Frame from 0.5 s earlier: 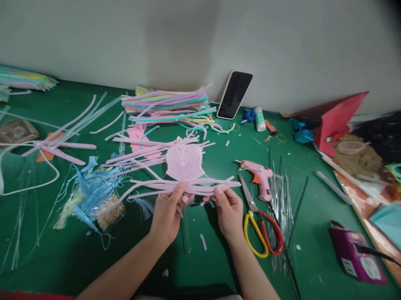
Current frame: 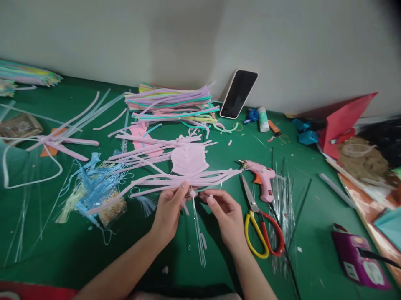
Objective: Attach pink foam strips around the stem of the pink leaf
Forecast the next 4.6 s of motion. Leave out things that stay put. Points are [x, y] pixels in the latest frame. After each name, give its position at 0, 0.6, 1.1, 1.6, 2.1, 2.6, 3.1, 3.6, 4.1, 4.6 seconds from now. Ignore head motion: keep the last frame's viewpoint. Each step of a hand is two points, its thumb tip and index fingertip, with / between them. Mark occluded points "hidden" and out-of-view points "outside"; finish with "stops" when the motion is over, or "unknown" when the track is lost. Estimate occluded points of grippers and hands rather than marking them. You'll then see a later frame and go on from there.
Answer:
pink leaf with wire stem and pink strips: [189, 165] [194, 164] [196, 163] [199, 165] [200, 165] [198, 163] [197, 163] [198, 160] [201, 164] [211, 176]
left hand: [190, 183]/[197, 191] [199, 191]/[198, 200] [200, 193]/[201, 195] [201, 193]/[196, 206] [201, 194]/[199, 201] [200, 194]/[200, 190] [200, 196]/[199, 192] [202, 194]/[199, 188] [200, 193]/[200, 190] [195, 193]/[194, 199]
right hand: [208, 198]/[205, 194] [211, 196]/[209, 198] [213, 196]/[211, 197] [210, 198]/[206, 198] [209, 199]/[206, 199] [208, 199]/[204, 200] [208, 197]/[203, 199] [200, 204]/[204, 190] [222, 200]/[217, 198] [223, 189]/[261, 155]

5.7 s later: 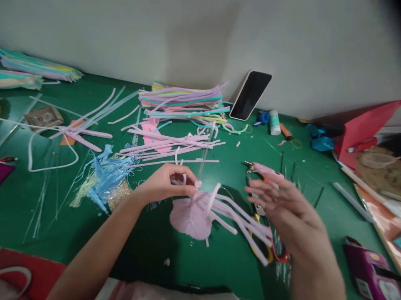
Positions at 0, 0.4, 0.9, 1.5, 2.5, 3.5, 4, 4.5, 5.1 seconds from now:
pink hot glue gun: [268, 174] [268, 174] [268, 174] [268, 174] [268, 174] [273, 177] [296, 181] [260, 180] [254, 185]
left hand: [197, 191]/[196, 188] [199, 191]/[201, 188] [201, 191]/[201, 188] [201, 180]/[199, 168] [170, 166]/[172, 160] [208, 189]/[207, 185] [207, 184]/[202, 184] [209, 189]/[202, 187] [209, 188]/[207, 185]
right hand: [263, 203]/[258, 177] [227, 195]/[217, 197] [219, 191]/[217, 188] [215, 188]/[208, 182] [225, 195]/[219, 186] [266, 180]/[281, 182] [276, 183]/[289, 190] [236, 191]/[246, 197] [229, 195]/[233, 199]

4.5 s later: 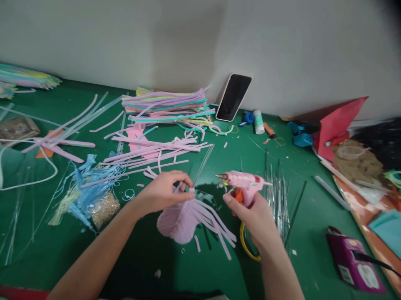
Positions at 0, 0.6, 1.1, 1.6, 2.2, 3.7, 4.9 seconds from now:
pink leaf with wire stem and pink strips: [180, 218] [185, 221] [187, 224] [193, 225] [182, 213] [179, 199] [207, 201]
pink hot glue gun: [245, 182] [240, 188] [261, 184] [251, 196] [258, 202] [263, 208] [255, 206]
left hand: [197, 195]/[191, 193] [198, 193]/[196, 190] [208, 197]/[196, 194] [202, 199]/[199, 191] [234, 225]/[231, 210] [201, 188]/[199, 190] [214, 193]/[216, 196]
right hand: [224, 194]/[234, 199] [217, 199]/[223, 201] [235, 195]/[243, 199] [223, 209]/[226, 212] [239, 214]/[235, 210] [241, 210]/[250, 226] [239, 216]/[247, 223]

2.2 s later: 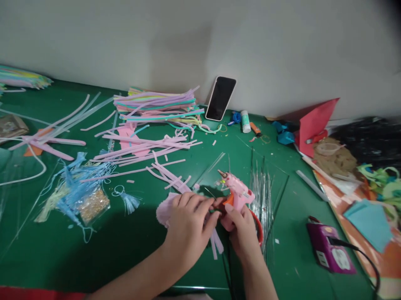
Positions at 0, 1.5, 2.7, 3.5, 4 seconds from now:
pink leaf with wire stem and pink strips: [170, 206] [168, 193] [193, 192] stops
pink hot glue gun: [238, 190] [245, 197] [239, 196] [243, 192] [242, 191]
left hand: [219, 214]/[217, 201] [189, 183]/[188, 185] [199, 185]/[202, 187] [213, 188]/[214, 191] [213, 187]/[213, 191]
right hand: [224, 204]/[221, 202] [227, 202]/[236, 216] [226, 208]/[233, 214] [235, 208]/[243, 208] [233, 207]/[241, 206]

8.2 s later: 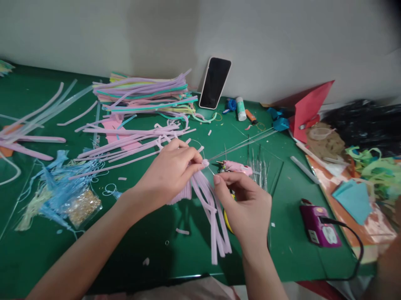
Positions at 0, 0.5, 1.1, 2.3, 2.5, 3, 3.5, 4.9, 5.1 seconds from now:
left hand: [202, 164]/[201, 167] [203, 164]/[201, 167] [204, 164]/[201, 167] [204, 166]/[201, 168] [203, 165]/[200, 167] [205, 166]/[201, 168] [205, 166]/[201, 169] [207, 168]/[203, 172] [207, 169]/[204, 174]

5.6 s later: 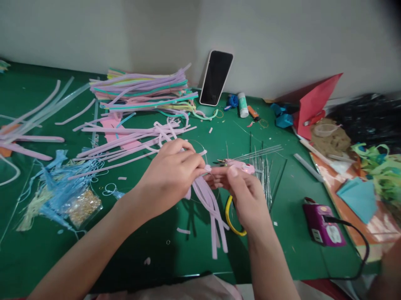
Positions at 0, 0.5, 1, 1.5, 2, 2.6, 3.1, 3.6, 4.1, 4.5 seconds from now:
pink leaf with wire stem and pink strips: [195, 187] [197, 187] [199, 186] [187, 162] [178, 156] [180, 158] [176, 157] [147, 156] [160, 165] [162, 169]
left hand: [205, 168]/[201, 172] [208, 172]/[204, 175] [202, 173]/[204, 174] [162, 161]/[147, 137] [187, 172]/[177, 160] [184, 181]/[183, 185] [180, 177]/[187, 174] [160, 167]/[162, 170] [165, 179]/[169, 168] [164, 184]/[171, 168]
right hand: [221, 169]/[208, 174] [209, 174]/[210, 178] [208, 173]/[207, 176] [223, 161]/[219, 169] [211, 166]/[207, 172] [211, 168]/[210, 173] [209, 170]/[207, 175] [214, 203]/[215, 174] [191, 179]/[189, 191] [191, 188]/[194, 199]

